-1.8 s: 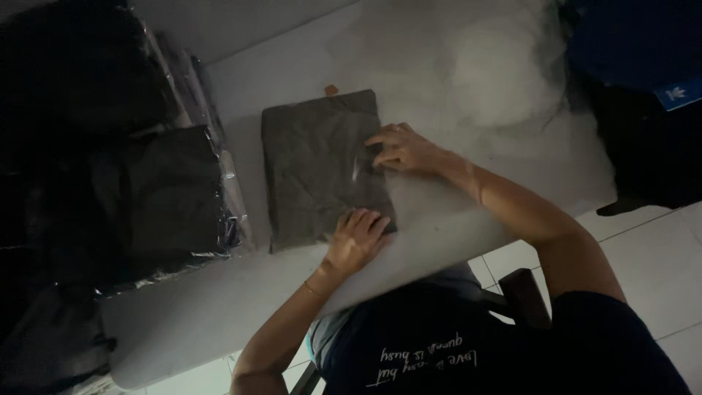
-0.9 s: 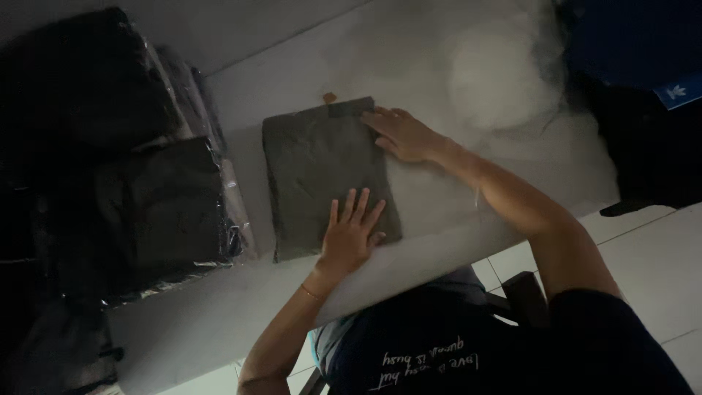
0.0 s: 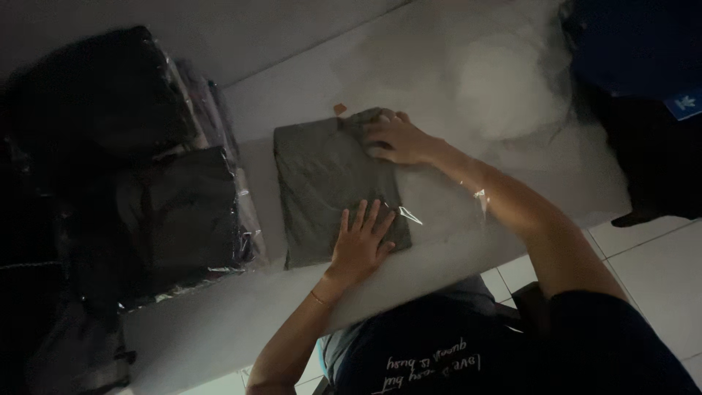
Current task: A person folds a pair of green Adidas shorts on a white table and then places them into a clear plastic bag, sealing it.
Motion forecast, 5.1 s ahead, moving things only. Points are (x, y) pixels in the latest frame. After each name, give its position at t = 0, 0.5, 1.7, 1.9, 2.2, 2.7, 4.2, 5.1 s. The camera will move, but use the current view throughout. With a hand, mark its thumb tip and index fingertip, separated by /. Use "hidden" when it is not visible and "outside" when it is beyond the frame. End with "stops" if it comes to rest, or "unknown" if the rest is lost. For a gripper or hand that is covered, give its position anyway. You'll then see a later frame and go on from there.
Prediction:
folded green shorts in a clear plastic bag: (339, 187) (342, 188) (348, 189) (349, 187) (345, 192) (347, 230) (371, 155) (365, 166)
left hand: (396, 244)/(394, 215) (395, 243)/(394, 214) (355, 160)/(349, 147) (354, 158)/(342, 140) (346, 163)/(333, 147) (323, 142)/(306, 145) (293, 227)/(295, 215) (319, 248)/(322, 241)
right hand: (369, 149)/(365, 142) (373, 150)/(367, 128) (374, 154)/(371, 134) (383, 154)/(376, 128) (442, 151)/(433, 138) (437, 194)/(462, 208) (468, 173)/(461, 160) (456, 191)/(449, 188)

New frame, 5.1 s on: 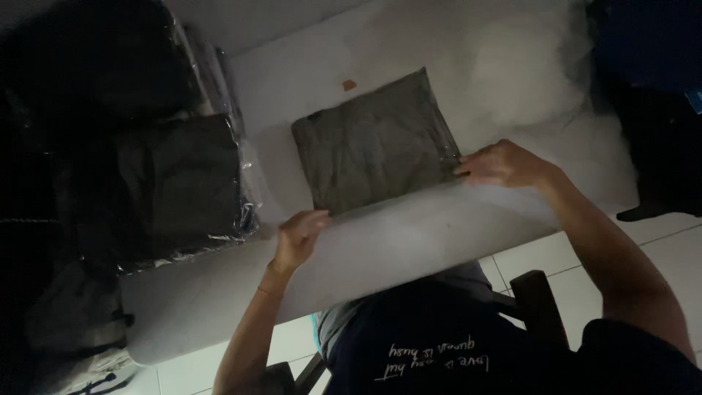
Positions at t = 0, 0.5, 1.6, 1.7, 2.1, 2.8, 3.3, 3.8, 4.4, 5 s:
left hand: (322, 226)/(327, 219) (307, 200)/(314, 209) (361, 186)/(357, 157) (359, 183)/(354, 155) (365, 185)/(357, 156) (363, 168)/(353, 145) (363, 167)/(354, 145) (363, 167)/(355, 144) (352, 175)/(347, 149) (329, 174)/(335, 170)
right hand: (466, 176)/(460, 173) (463, 140)/(463, 151) (459, 137)/(459, 146) (459, 148)/(459, 149) (461, 153)/(467, 144) (390, 157)/(386, 131) (391, 154)/(386, 134) (390, 156)/(386, 134) (408, 140)/(402, 114) (432, 135)/(436, 129)

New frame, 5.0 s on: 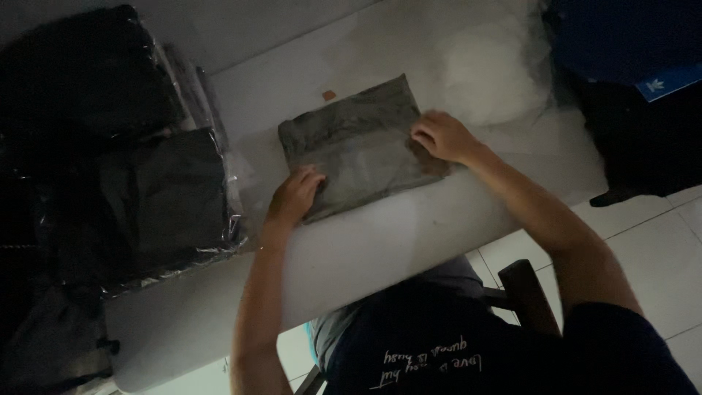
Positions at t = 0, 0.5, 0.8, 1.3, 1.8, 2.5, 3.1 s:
folded green shorts in a clear plastic bag: (363, 149) (364, 150) (365, 149) (363, 141) (358, 163) (366, 167) (506, 200)
left hand: (315, 182)/(321, 177) (291, 209)/(313, 179) (294, 216)/(310, 181) (297, 211)/(303, 175) (238, 167)/(239, 162) (298, 168)/(275, 170) (447, 177)/(439, 154)
right hand: (412, 137)/(415, 131) (452, 169)/(436, 155) (456, 184)/(436, 148) (442, 154)/(442, 148) (432, 63)/(444, 84) (394, 112)/(417, 101) (560, 184)/(576, 175)

